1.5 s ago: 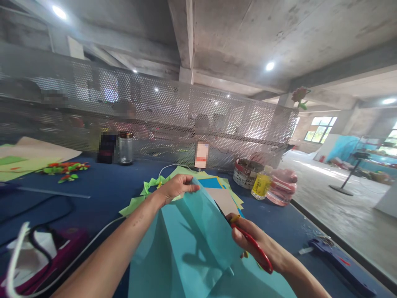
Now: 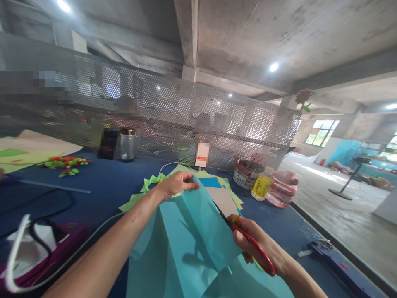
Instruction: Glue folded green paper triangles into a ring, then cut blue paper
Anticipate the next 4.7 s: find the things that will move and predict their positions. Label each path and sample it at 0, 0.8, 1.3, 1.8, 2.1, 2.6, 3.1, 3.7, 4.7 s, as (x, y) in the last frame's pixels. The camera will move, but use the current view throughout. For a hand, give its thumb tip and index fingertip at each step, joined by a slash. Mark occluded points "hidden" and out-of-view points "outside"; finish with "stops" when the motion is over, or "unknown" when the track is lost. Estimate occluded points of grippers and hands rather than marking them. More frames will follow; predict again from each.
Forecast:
creased light blue paper sheet: (192, 236) (192, 237) (193, 238) (193, 240) (193, 241) (193, 241) (196, 243) (197, 245) (199, 248)
left hand: (204, 187)/(200, 187) (204, 188)/(201, 188) (204, 188)/(201, 189) (204, 189)/(202, 189) (203, 190)/(203, 189) (203, 185)/(201, 188) (210, 190)/(208, 193) (210, 190)/(207, 194) (214, 196)/(211, 199)
right hand: (231, 229)/(233, 239) (230, 232)/(235, 241) (228, 229)/(235, 240) (223, 234)/(234, 239) (222, 235)/(235, 240) (227, 232)/(240, 242) (228, 229)/(242, 241) (224, 230)/(237, 242) (224, 229)/(237, 242)

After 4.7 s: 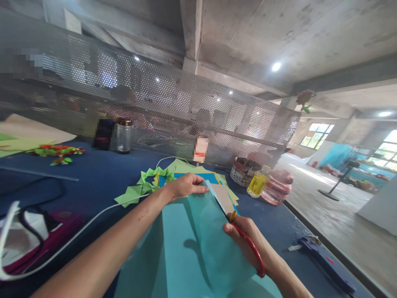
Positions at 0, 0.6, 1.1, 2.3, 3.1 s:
creased light blue paper sheet: (196, 240) (196, 243) (197, 244) (197, 248) (197, 250)
left hand: (213, 191)/(209, 193) (214, 194)/(212, 197) (217, 196)/(218, 197) (220, 199)/(219, 203) (221, 204)/(219, 208)

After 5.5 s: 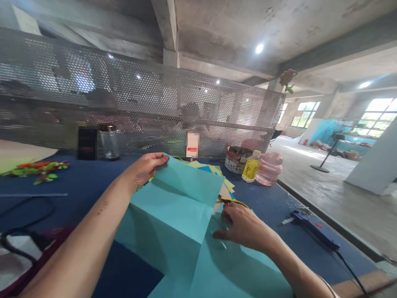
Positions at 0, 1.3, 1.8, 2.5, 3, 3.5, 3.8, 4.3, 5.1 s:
red and yellow handled scissors: (231, 204) (235, 211) (237, 215) (241, 196) (233, 212) (235, 196) (229, 199) (218, 207) (219, 229)
creased light blue paper sheet: (174, 214) (180, 217) (185, 218) (192, 193) (201, 179) (203, 193) (202, 194) (189, 192) (182, 187)
thin light blue paper strip: (223, 243) (245, 195) stops
left hand: (173, 158)/(169, 160) (188, 172)/(183, 172) (190, 168)/(187, 170) (177, 143)/(173, 148) (177, 135)/(174, 141) (174, 157)/(191, 164) (162, 166)/(187, 170) (187, 199)/(190, 189) (177, 193)/(179, 181)
right hand: (218, 230)/(226, 221) (252, 191)/(249, 194) (237, 208)/(231, 203) (230, 185)/(230, 197) (212, 205)/(220, 200) (239, 198)/(230, 187) (232, 199)/(225, 193) (219, 208)/(213, 200) (212, 225)/(210, 244)

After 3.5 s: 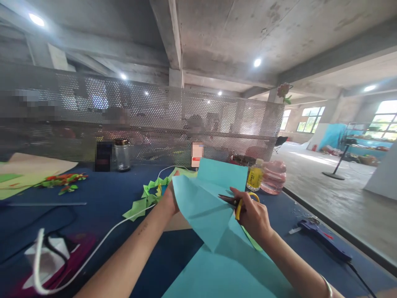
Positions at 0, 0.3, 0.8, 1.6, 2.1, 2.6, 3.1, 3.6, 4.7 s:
red and yellow handled scissors: (239, 204) (233, 208) (223, 216) (224, 235) (225, 235) (226, 230) (226, 227) stops
creased light blue paper sheet: (208, 201) (207, 202) (195, 200) (188, 196) (184, 194) (182, 198) (184, 201) (184, 200) (184, 205)
left hand: (181, 168)/(196, 174) (171, 176)/(192, 180) (193, 207)/(196, 198) (184, 202)/(186, 190) (181, 198)/(183, 187) (185, 199)/(188, 193) (190, 204)/(191, 197) (191, 203)/(190, 197) (195, 208)/(193, 201)
right hand: (242, 206)/(233, 195) (236, 207)/(229, 202) (223, 217)/(218, 209) (217, 230)/(215, 249) (218, 223)/(216, 247) (216, 217)/(214, 238) (216, 217)/(215, 234) (217, 216)/(214, 237) (212, 221)/(219, 236)

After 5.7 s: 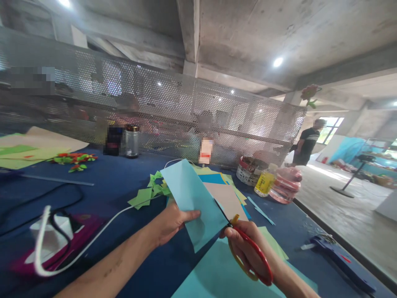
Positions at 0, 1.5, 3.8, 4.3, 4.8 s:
creased light blue paper sheet: (195, 204) (191, 203) hidden (197, 211) (199, 214)
left hand: (207, 211)/(204, 201) (198, 196)/(195, 191) unknown
right hand: (224, 225)/(228, 241) (223, 223)/(226, 240) (227, 224)/(225, 248) (223, 226)/(225, 251) (226, 223)/(231, 253)

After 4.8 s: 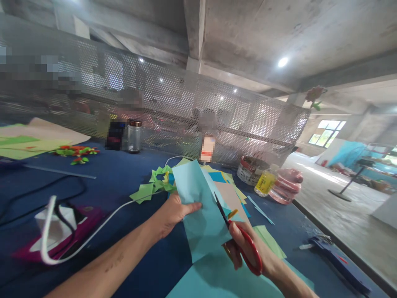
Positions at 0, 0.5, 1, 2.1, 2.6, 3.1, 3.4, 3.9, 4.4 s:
red and yellow handled scissors: (236, 229) (233, 225) (234, 226) (231, 219) (230, 227) (228, 236) (225, 239) (231, 235) (229, 238)
creased light blue paper sheet: (202, 210) (202, 211) (202, 211) (204, 213) (204, 207) (198, 216) (195, 228) (198, 226) (196, 222)
left hand: (209, 203)/(205, 196) (211, 204)/(209, 198) (210, 205)/(208, 199) (212, 211)/(212, 200) (191, 174)/(187, 178) (191, 176)/(190, 180) (191, 186)/(190, 187) (190, 194)/(192, 191) (188, 197)/(191, 187)
right hand: (229, 221)/(232, 250) (223, 225)/(231, 240) (222, 223)/(232, 241) (224, 217)/(224, 231) (220, 228)/(234, 238) (223, 240)/(224, 249) (216, 242)/(227, 255) (220, 226)/(234, 260) (219, 237)/(230, 255)

